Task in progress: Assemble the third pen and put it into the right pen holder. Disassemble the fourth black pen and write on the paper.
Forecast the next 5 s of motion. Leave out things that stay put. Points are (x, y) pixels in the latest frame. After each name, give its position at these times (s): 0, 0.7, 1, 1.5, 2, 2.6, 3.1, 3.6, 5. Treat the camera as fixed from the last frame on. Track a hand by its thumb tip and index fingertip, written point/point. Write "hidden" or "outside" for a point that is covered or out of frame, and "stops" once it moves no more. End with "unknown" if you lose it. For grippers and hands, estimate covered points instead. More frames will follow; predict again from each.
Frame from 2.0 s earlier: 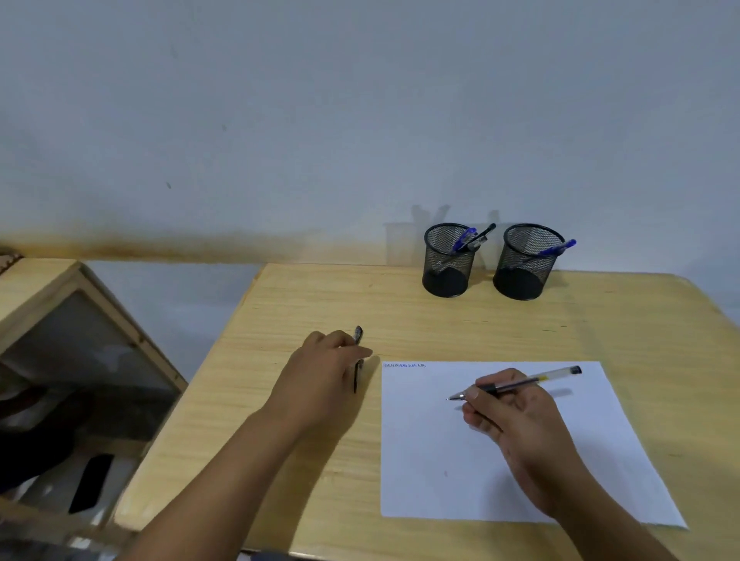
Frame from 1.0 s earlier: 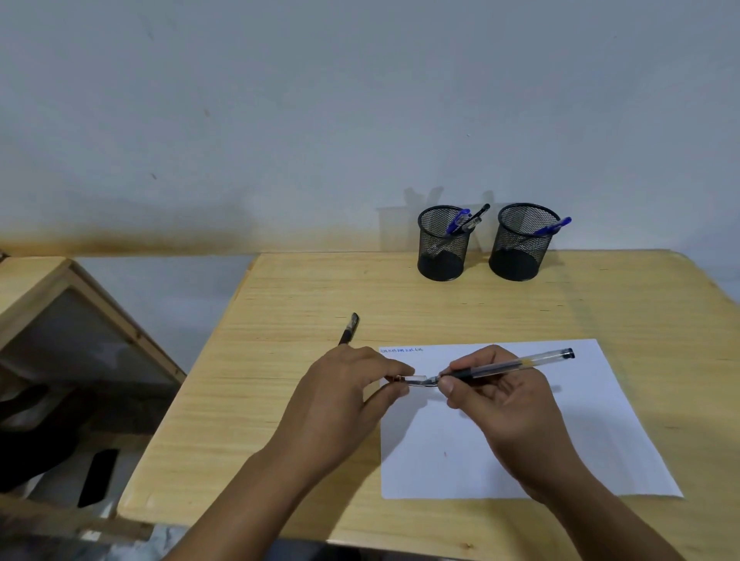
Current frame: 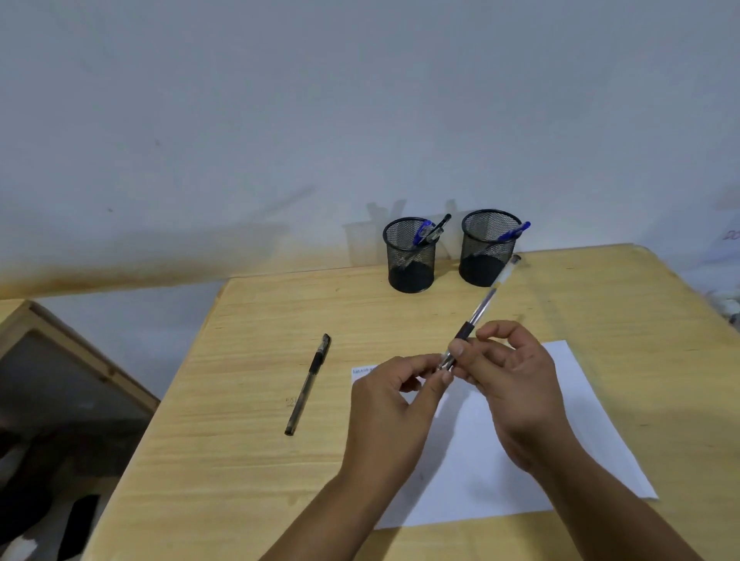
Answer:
black gel pen with clear barrel: (479, 312) (513, 228) (509, 232) (502, 240) stops
black pen with white label: (309, 383) (309, 383) (309, 383) (309, 383) (309, 383) (309, 388) (342, 406) (390, 419) (451, 373)
clear pen cap with black clip: (324, 345) (324, 345) (324, 345) (324, 345) (324, 345) (301, 361) (306, 395) (358, 420) (311, 385)
left hand: (446, 373)/(452, 357) (497, 261)/(465, 246) (495, 253)/(469, 245) (485, 283)/(468, 269) (305, 336)/(335, 325) (297, 362)/(306, 354) (302, 394)/(308, 390) (352, 418)/(359, 410) (369, 458)/(356, 409)
right hand: (452, 345)/(471, 335) (539, 219)/(525, 216) (513, 226)/(499, 215) (492, 243)/(495, 221) (341, 360)/(324, 353) (305, 407)/(304, 399) (345, 410)/(338, 400) (364, 424)/(360, 422) (414, 367)/(412, 351)

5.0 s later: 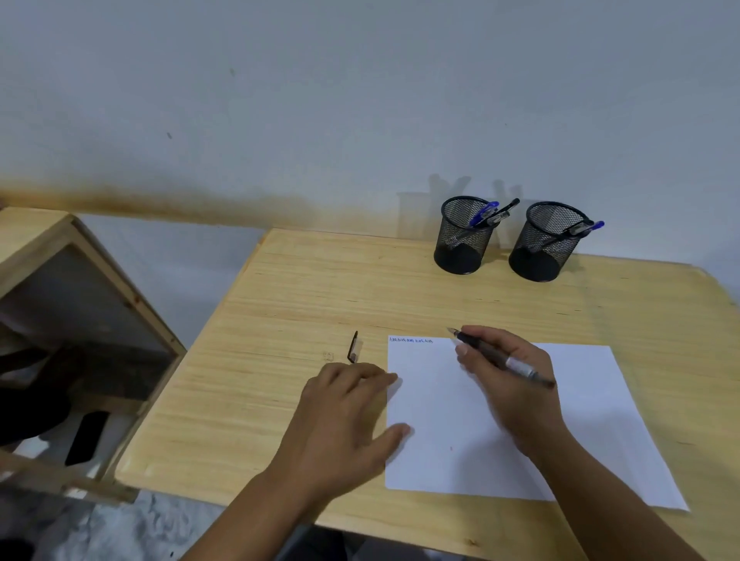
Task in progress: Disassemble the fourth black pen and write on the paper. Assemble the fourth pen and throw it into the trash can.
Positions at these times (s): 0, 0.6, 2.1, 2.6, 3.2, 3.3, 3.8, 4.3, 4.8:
black pen with white label: (502, 359) (491, 322) (494, 320) (539, 319) (561, 339) (556, 337) (519, 341) (508, 360) (598, 372)
clear pen cap with black clip: (353, 347) (353, 347) (353, 347) (353, 347) (355, 347) (364, 344) (431, 353) (435, 362) (527, 372)
left hand: (406, 426)/(395, 377) (408, 434)/(400, 395) (408, 435)/(400, 393) (409, 421)/(402, 380) (361, 346)/(359, 347) (372, 343)/(370, 344) (429, 362)/(433, 353) (443, 366)/(452, 367) (539, 378)/(544, 373)
right hand: (461, 347)/(461, 330) (446, 330)/(452, 331) (451, 327)/(457, 330) (489, 327)/(493, 321) (514, 340)/(513, 337) (511, 340)/(515, 334) (475, 350)/(480, 344) (459, 368)/(467, 359) (570, 374)/(555, 362)

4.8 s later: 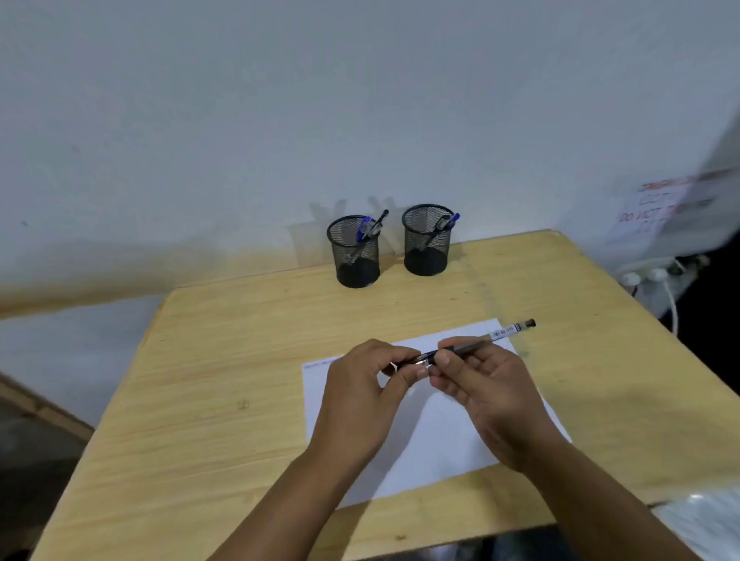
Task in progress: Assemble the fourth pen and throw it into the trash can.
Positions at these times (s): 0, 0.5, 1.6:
black pen with white label: (472, 345) outside hidden
clear pen cap with black clip: (413, 362) (738, 462) hidden
left hand: (423, 365)/(426, 359) (691, 442)/(685, 417) outside
right hand: (443, 354)/(436, 346) outside outside

